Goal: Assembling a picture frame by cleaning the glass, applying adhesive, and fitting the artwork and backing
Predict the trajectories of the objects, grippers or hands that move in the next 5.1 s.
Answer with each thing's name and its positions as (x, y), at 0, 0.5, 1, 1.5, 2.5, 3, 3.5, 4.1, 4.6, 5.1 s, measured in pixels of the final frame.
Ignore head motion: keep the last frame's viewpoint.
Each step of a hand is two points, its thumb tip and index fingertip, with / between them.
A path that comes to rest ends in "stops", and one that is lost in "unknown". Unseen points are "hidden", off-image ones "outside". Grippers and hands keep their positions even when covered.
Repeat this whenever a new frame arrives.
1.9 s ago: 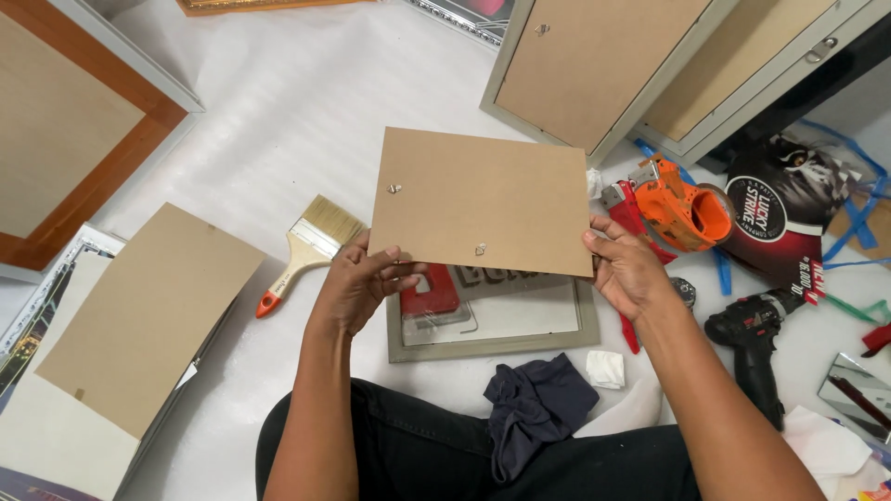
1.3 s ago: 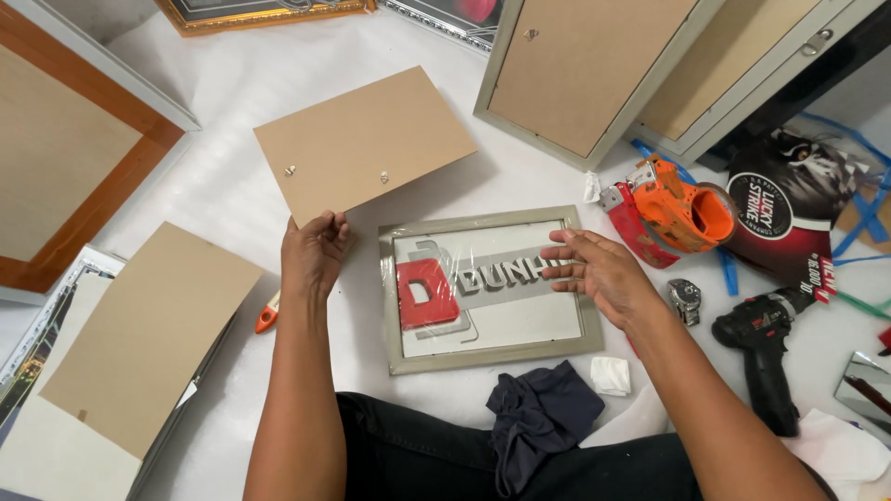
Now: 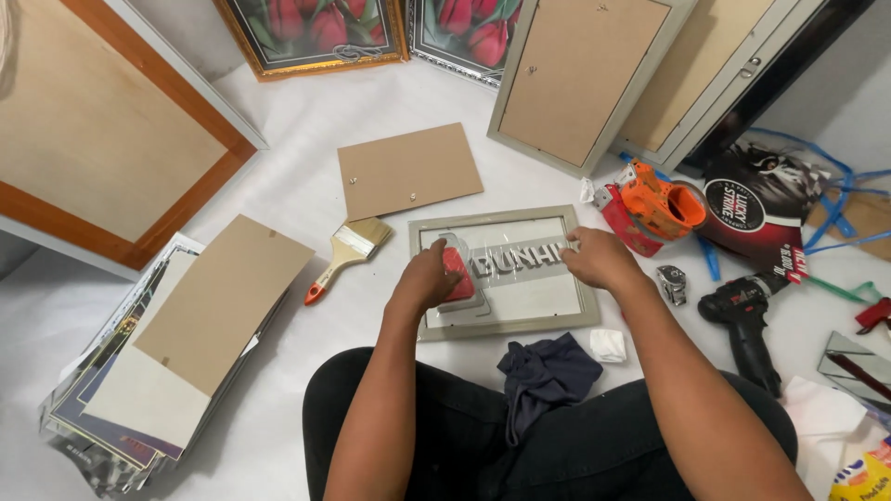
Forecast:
clear plastic film: (498, 266) (513, 285) (501, 259) (488, 254) (487, 268) (486, 225) (489, 203) (460, 185) stops
left hand: (457, 277)/(441, 246) (471, 269)/(451, 230) (467, 307)/(457, 278) (433, 255)/(397, 248) (454, 309)/(452, 303) (450, 219)/(447, 222) (457, 219)/(446, 186) (445, 235)/(422, 190) (454, 253)/(435, 200) (413, 261)/(403, 254)
right hand: (568, 256)/(572, 243) (531, 232)/(531, 209) (556, 273)/(550, 260) (551, 260)/(578, 237) (527, 306)/(527, 296) (528, 225)/(529, 224) (525, 230)/(530, 196) (516, 280)/(514, 265) (518, 300)/(523, 249) (523, 314)/(527, 243)

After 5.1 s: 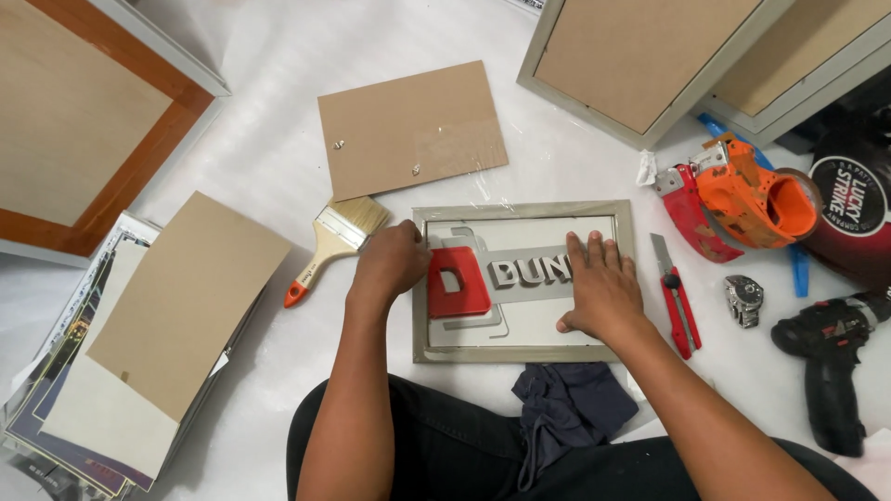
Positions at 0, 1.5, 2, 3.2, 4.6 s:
Dunhill printed sheet: (521, 281) (524, 282) (533, 279) (594, 284) outside
left hand: (429, 256)/(417, 243) (432, 263)/(426, 256) (445, 261)/(427, 258) (451, 263)/(431, 260) (445, 195)/(448, 193)
right hand: (563, 328)/(575, 237) (613, 269)/(615, 267) (616, 268)/(613, 250) (687, 273)/(680, 260) outside

